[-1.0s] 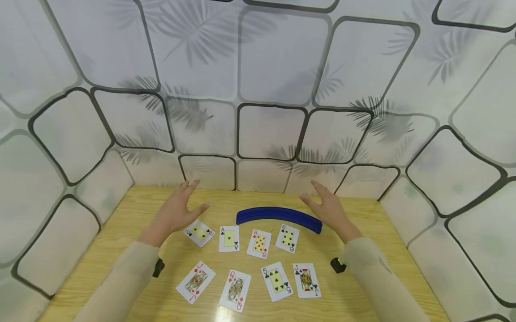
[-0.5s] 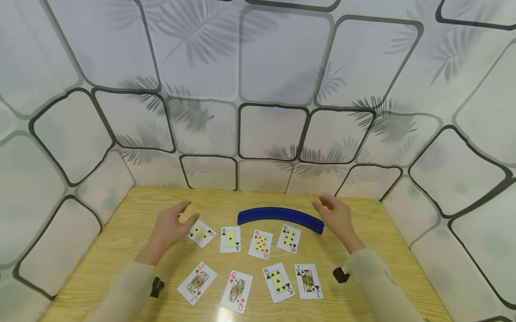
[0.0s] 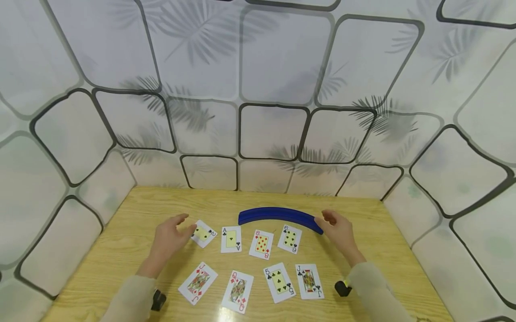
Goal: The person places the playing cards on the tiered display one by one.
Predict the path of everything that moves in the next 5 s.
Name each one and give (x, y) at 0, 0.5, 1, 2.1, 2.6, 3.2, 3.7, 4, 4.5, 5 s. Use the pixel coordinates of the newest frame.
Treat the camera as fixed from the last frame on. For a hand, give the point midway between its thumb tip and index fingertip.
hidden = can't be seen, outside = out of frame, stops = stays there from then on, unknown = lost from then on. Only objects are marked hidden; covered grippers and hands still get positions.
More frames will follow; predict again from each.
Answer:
black two playing card: (202, 233) (202, 233) (202, 234) (202, 234) (203, 234) (201, 230) (202, 230) (206, 230) (210, 220) (231, 213)
left hand: (192, 220) (191, 229) (197, 236) (196, 238) (196, 237) (195, 233) (191, 229) (193, 227) (201, 219) (221, 211)
right hand: (319, 214) (320, 224) stops

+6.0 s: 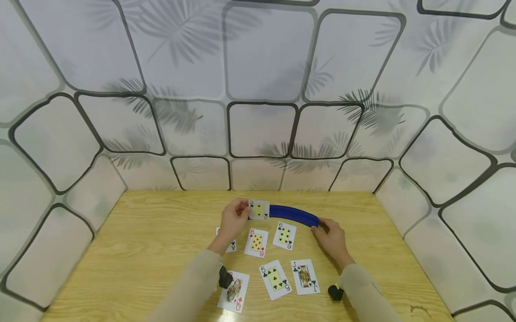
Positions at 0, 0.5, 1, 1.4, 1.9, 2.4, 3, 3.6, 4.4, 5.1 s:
black two playing card: (258, 210) (275, 209) (289, 210) (296, 208) (306, 207) stops
left hand: (251, 205) (267, 205) (281, 204) (288, 202) (299, 200) (302, 199) (303, 201) (302, 202) (294, 198) (267, 202)

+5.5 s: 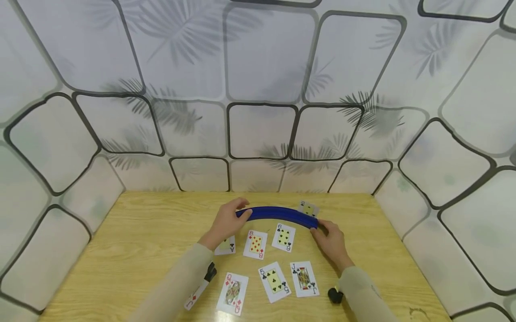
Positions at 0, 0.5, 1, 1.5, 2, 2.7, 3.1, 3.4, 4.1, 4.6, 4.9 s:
ace of clubs playing card: (226, 242) (226, 242) (226, 242) (226, 242) (226, 242) (225, 240) (224, 240) (225, 239) (228, 234) (243, 228) (254, 226)
left hand: (251, 207) (232, 214) (224, 226) (220, 234) (220, 237) (220, 238) (220, 238) (218, 233) (220, 224) (236, 222) (247, 219)

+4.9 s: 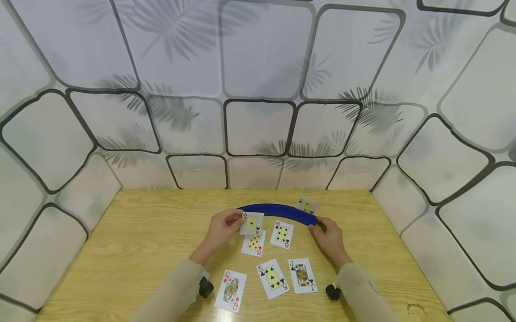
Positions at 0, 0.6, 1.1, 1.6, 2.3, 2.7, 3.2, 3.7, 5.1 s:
ace of clubs playing card: (252, 224) (272, 219) (285, 216) (295, 216) (304, 213) stops
left hand: (245, 217) (266, 212) (278, 210) (289, 210) (297, 208) (299, 209) (299, 209) (299, 209) (292, 208)

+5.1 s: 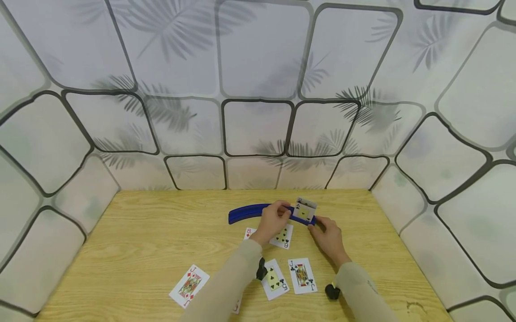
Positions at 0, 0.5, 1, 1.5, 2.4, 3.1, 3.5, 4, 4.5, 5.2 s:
red diamonds number playing card: (250, 235) (250, 235) (250, 235) (250, 235) (252, 246) (251, 243) (251, 244) (251, 244) (250, 242) (256, 234)
left hand: (291, 208) (280, 212) (264, 221) (254, 231) (250, 241) (249, 242) (249, 243) (249, 242) (245, 235) (250, 226)

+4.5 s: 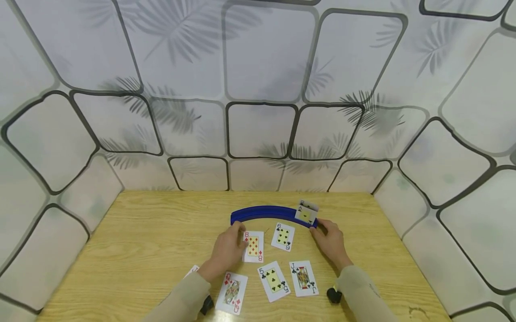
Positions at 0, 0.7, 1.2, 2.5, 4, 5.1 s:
red diamonds number playing card: (253, 246) (259, 235) (266, 224) (279, 209) (283, 203) (284, 203)
left hand: (247, 236) (252, 228) (259, 218) (273, 202) (278, 198) (279, 196)

